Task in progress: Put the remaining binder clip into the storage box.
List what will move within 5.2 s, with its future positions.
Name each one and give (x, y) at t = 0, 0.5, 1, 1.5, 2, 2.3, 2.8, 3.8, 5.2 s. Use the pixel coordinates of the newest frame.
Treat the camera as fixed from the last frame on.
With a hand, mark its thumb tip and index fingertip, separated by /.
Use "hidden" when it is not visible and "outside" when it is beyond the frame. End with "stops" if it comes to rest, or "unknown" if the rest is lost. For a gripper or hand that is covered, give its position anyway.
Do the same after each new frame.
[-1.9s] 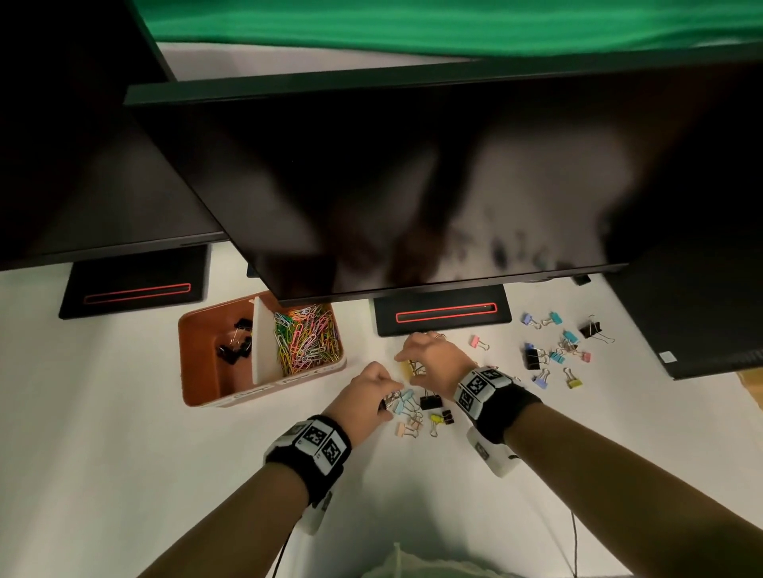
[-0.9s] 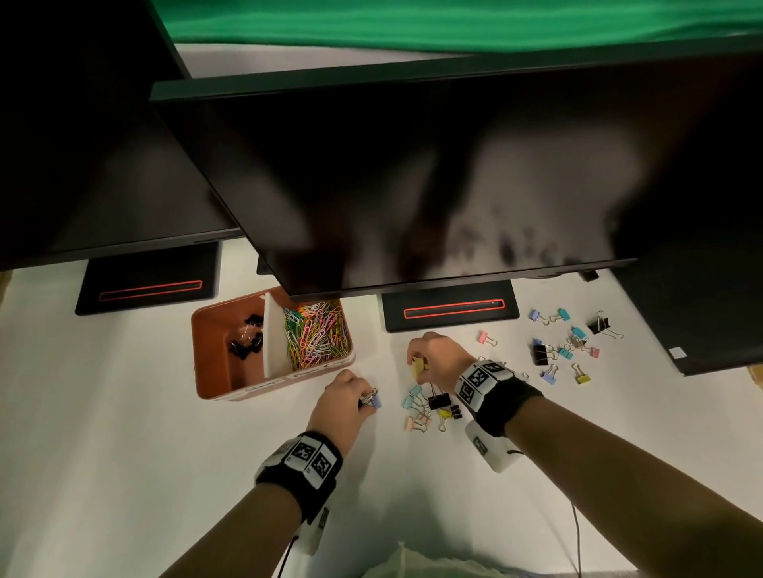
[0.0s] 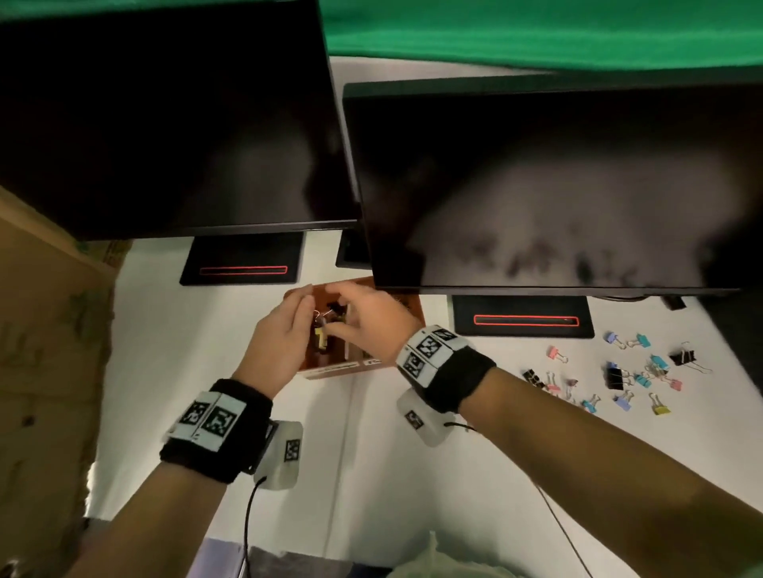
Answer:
large yellow binder clip: (321, 337) (333, 359) (333, 359) (333, 359) (333, 359) hidden hidden hidden hidden
black binder clip: (506, 408) (506, 409) (501, 403) (501, 400) (495, 390) (408, 359) hidden hidden hidden
light blue binder clips: (478, 403) (478, 404) (464, 407) (441, 406) (425, 400) (349, 376) hidden hidden hidden
small black binder clip: (532, 378) (532, 378) (532, 378) (532, 378) (532, 378) (532, 378) (532, 378) (532, 378) (477, 409)
left hand: (309, 298)/(323, 288) (486, 432)/(490, 388) (474, 421)/(476, 396) (444, 412)/(447, 399) (436, 414)/(434, 409) (362, 393)/(359, 381) (355, 356)/(363, 338) (512, 391)/(525, 374) (479, 410)/(482, 407)
right hand: (327, 326)/(324, 290) (507, 427)/(490, 386) (502, 414)/(491, 398) (500, 410)/(490, 397) (494, 398)/(482, 384) (403, 373)/(390, 356) (395, 345)/(386, 334) (584, 392)/(565, 360) (547, 397)/(538, 395)

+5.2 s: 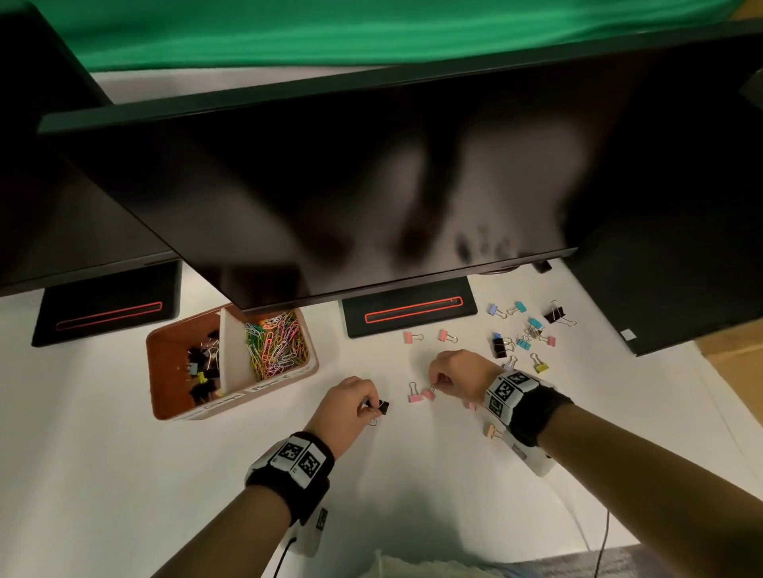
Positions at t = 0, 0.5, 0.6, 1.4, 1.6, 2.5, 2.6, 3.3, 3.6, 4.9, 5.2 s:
small black binder clip: (381, 406) (364, 418) (361, 420) (163, 367) hidden hidden hidden hidden hidden hidden hidden
pink binder clip: (410, 337) (410, 337) (410, 337) (410, 337) (410, 337) (410, 337) (410, 337) (398, 347) (397, 362) hidden hidden
teal binder clip: hidden hidden hidden (470, 382) (470, 382) (470, 382) (470, 382) (473, 382) (486, 391) (173, 358) hidden
left hand: (375, 410)/(376, 406) (357, 421)/(358, 417) (354, 423)/(355, 420) (150, 344)/(179, 351) (171, 336)/(200, 338) (411, 405)/(406, 400) (408, 401)/(405, 394) (406, 356)/(403, 344) (401, 367)/(403, 360) (141, 339)/(161, 354) (200, 354)/(222, 351)
right hand: (438, 381)/(432, 381) (427, 401)/(423, 396) (427, 402)/(425, 396) (168, 378)/(173, 347) (213, 373)/(211, 359) (455, 353)/(447, 349) (462, 360)/(445, 348) (478, 383)/(472, 377) (491, 391)/(466, 375) (172, 368)/(173, 343) (239, 377)/(235, 366)

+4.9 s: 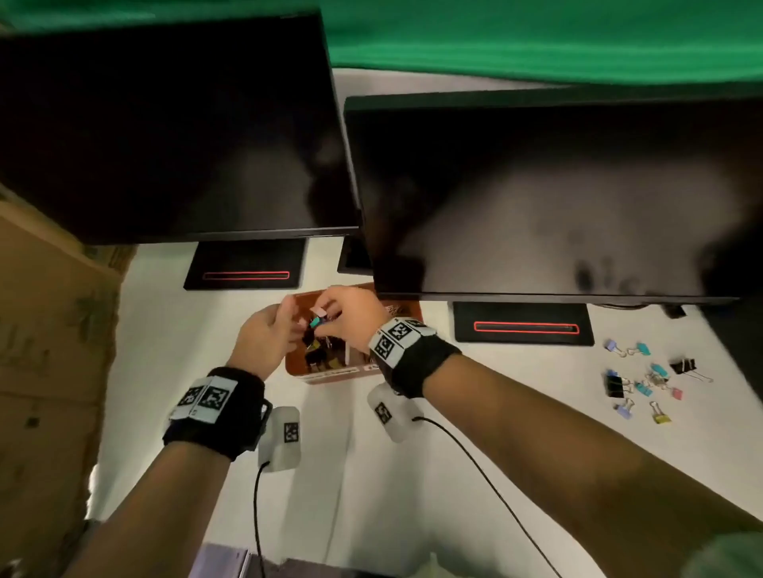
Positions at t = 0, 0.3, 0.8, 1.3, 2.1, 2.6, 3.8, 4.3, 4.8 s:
black binder clip: (614, 386) (614, 386) (614, 386) (614, 386) (605, 404) (596, 387) hidden hidden hidden
left hand: (297, 299)/(304, 316) (354, 322)/(366, 324) (599, 452)/(608, 432) (610, 469)/(612, 464) (614, 409)/(612, 402) (617, 394)/(622, 364) (551, 409)/(554, 413) (330, 309)/(334, 316) (394, 318)/(407, 326)
right hand: (317, 331)/(317, 309) (373, 352)/(367, 342) (630, 467)/(614, 445) (661, 459)/(636, 452) (662, 420)/(646, 413) (665, 432)/(650, 411) (606, 415)/(588, 405) (358, 332)/(351, 326) (452, 371)/(444, 366)

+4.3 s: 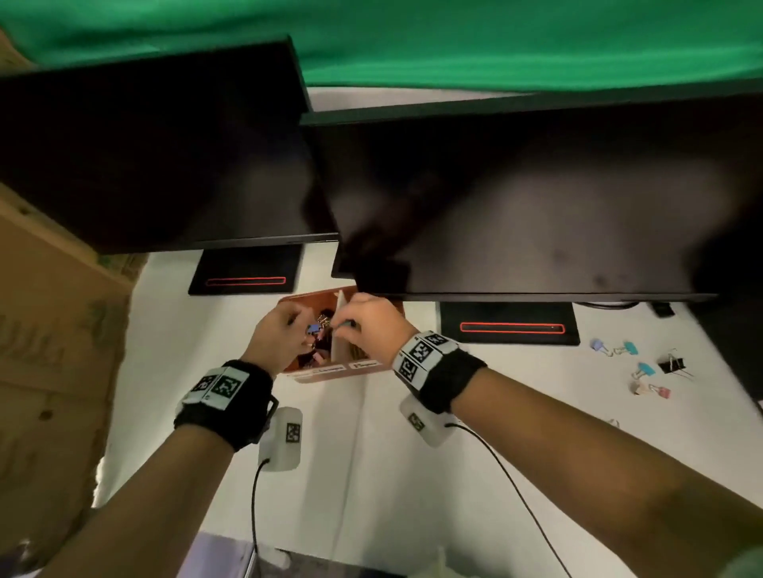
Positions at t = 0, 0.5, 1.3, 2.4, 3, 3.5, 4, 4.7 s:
teal binder clip: (645, 369) (645, 369) (645, 369) (645, 369) (616, 362) (612, 373) (590, 370) (485, 381)
black binder clip: (671, 365) (671, 365) (671, 365) (671, 365) (669, 365) (665, 370) (625, 348) (522, 382)
left hand: (312, 309)/(316, 315) (368, 316)/(381, 323) (606, 357)/(624, 340) (635, 396)/(640, 387) (614, 377)/(622, 348) (612, 375)/(629, 356) (593, 376)/(597, 367) (489, 387)/(487, 382)
right hand: (337, 330)/(331, 324) (428, 368)/(422, 363) (664, 430)/(648, 424) (677, 419)/(668, 414) (684, 373)/(670, 334) (666, 374)/(658, 365) (635, 353)/(623, 345) (526, 387)/(512, 379)

